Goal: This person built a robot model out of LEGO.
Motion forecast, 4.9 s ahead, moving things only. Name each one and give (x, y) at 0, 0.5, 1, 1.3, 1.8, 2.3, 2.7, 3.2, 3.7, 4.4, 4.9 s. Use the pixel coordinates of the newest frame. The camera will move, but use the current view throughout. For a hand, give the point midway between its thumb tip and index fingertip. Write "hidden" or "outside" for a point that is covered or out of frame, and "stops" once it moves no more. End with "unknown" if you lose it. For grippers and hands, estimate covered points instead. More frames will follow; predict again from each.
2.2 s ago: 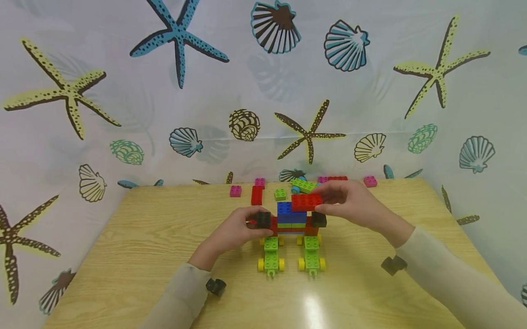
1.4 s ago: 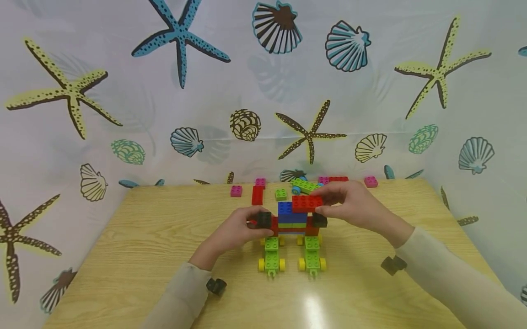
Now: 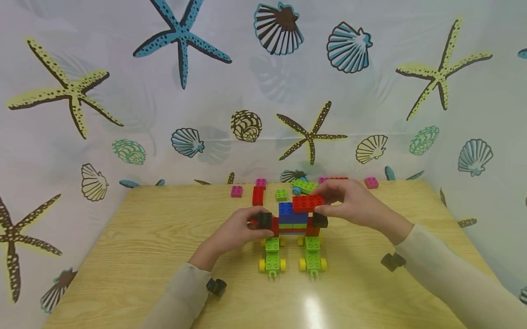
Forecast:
wheeled LEGO robot model: (293, 235) (293, 235) (293, 235) (294, 235) (293, 235) (293, 235) (294, 236) (303, 235) (311, 236) stops
long red LEGO brick: (308, 203) (309, 203) (309, 203) (309, 204) (309, 204) (309, 204) (310, 205) (322, 205) (330, 207) stops
left hand: (259, 219) (260, 220) (260, 220) (260, 220) (259, 220) (260, 221) (257, 210) (250, 198) (247, 187) (245, 191) (246, 196)
right hand: (295, 200) (296, 199) (295, 200) (290, 197) (279, 201) (279, 202) (281, 204) (290, 204) (298, 206) stops

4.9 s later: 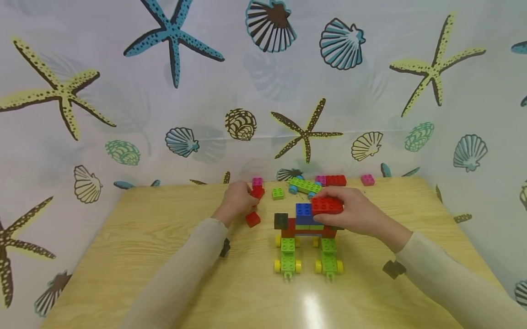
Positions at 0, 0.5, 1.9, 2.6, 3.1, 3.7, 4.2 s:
long red LEGO brick: (328, 206) (327, 206) (319, 205) (318, 205) stops
long red LEGO brick: (257, 194) (257, 191) (275, 197) (286, 206) stops
left hand: (242, 195) (243, 190) (254, 191) (263, 199) stops
right hand: (295, 205) (295, 205) (288, 204) (286, 205) (281, 202) stops

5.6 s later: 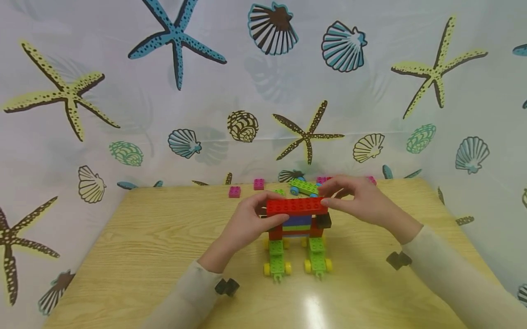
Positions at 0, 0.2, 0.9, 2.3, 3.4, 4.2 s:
wheeled LEGO robot model: (296, 236) (289, 233) (284, 232) stops
long red LEGO brick: (311, 206) (304, 203) (299, 202) stops
long red LEGO brick: (282, 207) (274, 205) (268, 204) stops
long red LEGO brick: (337, 182) (337, 182) (337, 182) (338, 185) (326, 182) (289, 189)
left hand: (271, 204) (263, 203) stops
right hand: (302, 194) (309, 182) (318, 174) (320, 182) (308, 181) (278, 186)

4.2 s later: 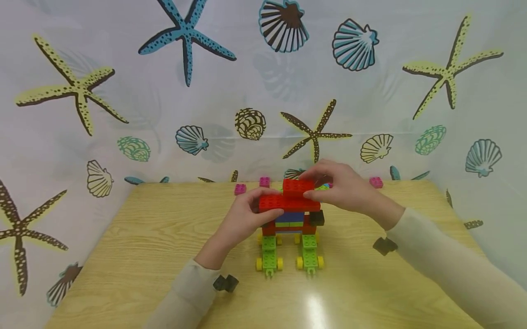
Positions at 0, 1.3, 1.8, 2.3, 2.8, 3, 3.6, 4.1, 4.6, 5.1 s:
wheeled LEGO robot model: (289, 232) (289, 233) (289, 233) (290, 232) (289, 232) (289, 233) (289, 233) (288, 233) (289, 233) (304, 232)
long red LEGO brick: (299, 188) (290, 196) (290, 196) (290, 197) (290, 197) (290, 197) (289, 197) (286, 197) (281, 197) (299, 196)
left hand: (267, 198) (263, 194) (263, 195) (263, 196) (263, 196) (263, 197) (263, 196) (252, 187) (248, 187) (241, 186)
right hand: (285, 185) (278, 190) (278, 192) (279, 193) (277, 194) (274, 195) (272, 196) (257, 200) (252, 203) (268, 201)

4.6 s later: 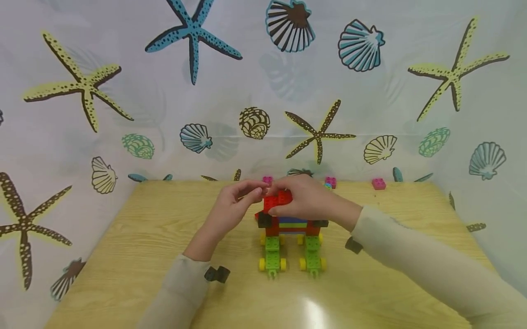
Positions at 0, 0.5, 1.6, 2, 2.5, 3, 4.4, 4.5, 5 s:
wheeled LEGO robot model: (292, 232) (307, 232) (315, 232) stops
long red LEGO brick: (271, 205) (288, 203) (295, 203) (295, 202) (295, 203) (295, 202) (295, 206) stops
long red LEGO brick: (285, 196) (303, 195) (310, 196) stops
small pink LEGO brick: hidden hidden (243, 189) (243, 189) (244, 189) (246, 183) (288, 197) stops
left hand: (252, 186) (244, 185) (233, 184) (232, 186) (234, 186) (236, 181) (272, 193) stops
right hand: (256, 202) (271, 200) (278, 200) stops

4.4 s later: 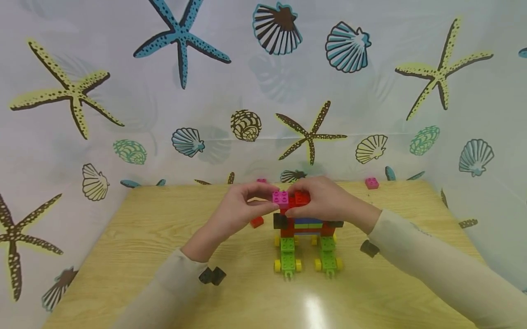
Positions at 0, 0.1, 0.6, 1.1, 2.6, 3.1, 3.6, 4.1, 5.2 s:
left hand: (264, 195) (264, 195) (263, 198) (263, 198) (253, 181) (251, 181) (246, 178) (245, 177) (252, 184)

